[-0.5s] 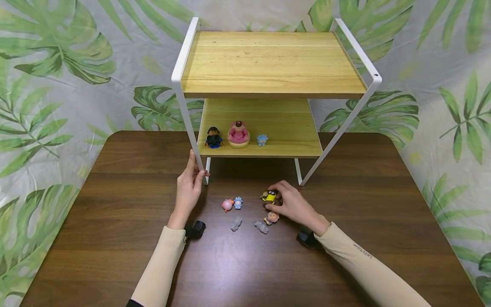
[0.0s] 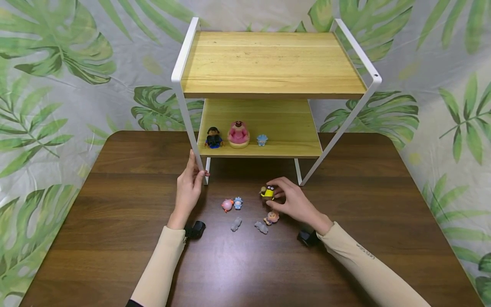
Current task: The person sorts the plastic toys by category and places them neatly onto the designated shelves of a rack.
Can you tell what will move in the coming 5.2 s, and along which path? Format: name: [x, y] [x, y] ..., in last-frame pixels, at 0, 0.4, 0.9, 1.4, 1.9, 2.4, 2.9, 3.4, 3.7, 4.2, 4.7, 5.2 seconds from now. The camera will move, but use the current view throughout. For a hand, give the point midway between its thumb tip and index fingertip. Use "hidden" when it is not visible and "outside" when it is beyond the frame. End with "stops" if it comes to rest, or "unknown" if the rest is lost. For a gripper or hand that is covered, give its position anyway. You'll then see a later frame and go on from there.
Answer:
yellow minion figurine: [268, 194] [265, 193] [267, 190] [270, 183] [273, 178] [277, 172] [281, 163] [285, 154] [286, 147] [287, 142] [286, 138] [285, 135]
right hand: [269, 194] [268, 193] [270, 190] [271, 183] [275, 178] [279, 172] [283, 163] [287, 153] [288, 147] [288, 141] [288, 135] [286, 132]

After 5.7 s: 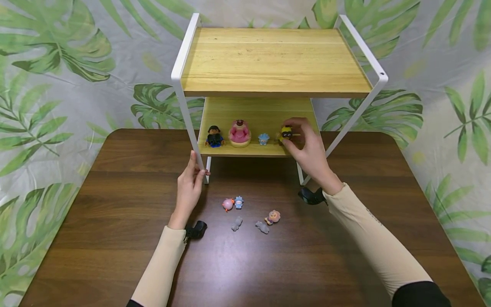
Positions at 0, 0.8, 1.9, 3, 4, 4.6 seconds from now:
right hand: [287, 132] [285, 132] [295, 151] [281, 183] [273, 210] [273, 215]

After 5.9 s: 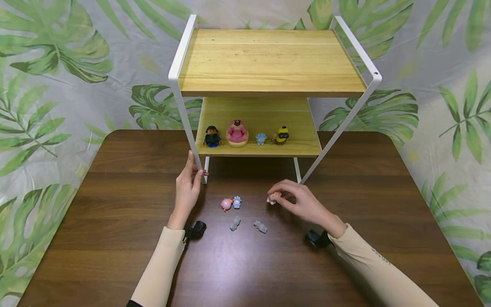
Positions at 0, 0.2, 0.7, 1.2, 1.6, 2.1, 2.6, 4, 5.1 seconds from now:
peach-pink doll figurine: [273, 198] [274, 195] [280, 186] [288, 174] [292, 163] [297, 152] [298, 144] [299, 138] [298, 138]
right hand: [274, 196] [276, 192] [280, 185] [288, 171] [293, 162] [298, 150] [299, 140] [299, 134] [296, 148]

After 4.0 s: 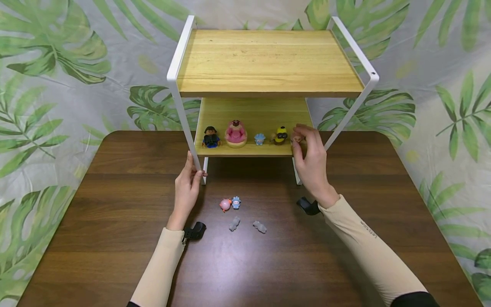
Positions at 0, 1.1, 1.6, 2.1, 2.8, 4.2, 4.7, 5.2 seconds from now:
right hand: [298, 134] [295, 148] [282, 167] [269, 186] [260, 214] [258, 224] [254, 228] [254, 225]

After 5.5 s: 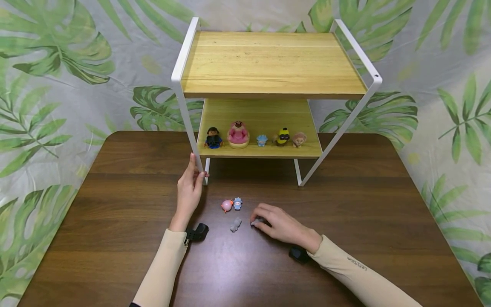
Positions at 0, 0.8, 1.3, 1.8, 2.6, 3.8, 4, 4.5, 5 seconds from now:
gray hooded doll figurine: [255, 223] [260, 204] [261, 194] [261, 182] [260, 164] [256, 134] [254, 130] [253, 120] [245, 109]
right hand: [256, 222] [258, 204] [261, 195] [262, 183] [262, 165] [257, 135] [256, 131] [254, 120] [247, 108]

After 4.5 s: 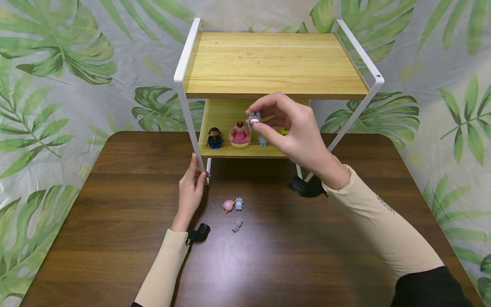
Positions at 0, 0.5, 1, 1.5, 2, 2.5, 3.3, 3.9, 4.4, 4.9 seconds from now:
gray hooded doll figurine: [255, 120] [247, 109] [237, 96] [226, 82] [212, 71] [203, 69] stops
right hand: [256, 121] [249, 108] [239, 94] [225, 80] [212, 70] [203, 68] [203, 67] [220, 64] [240, 74] [254, 101]

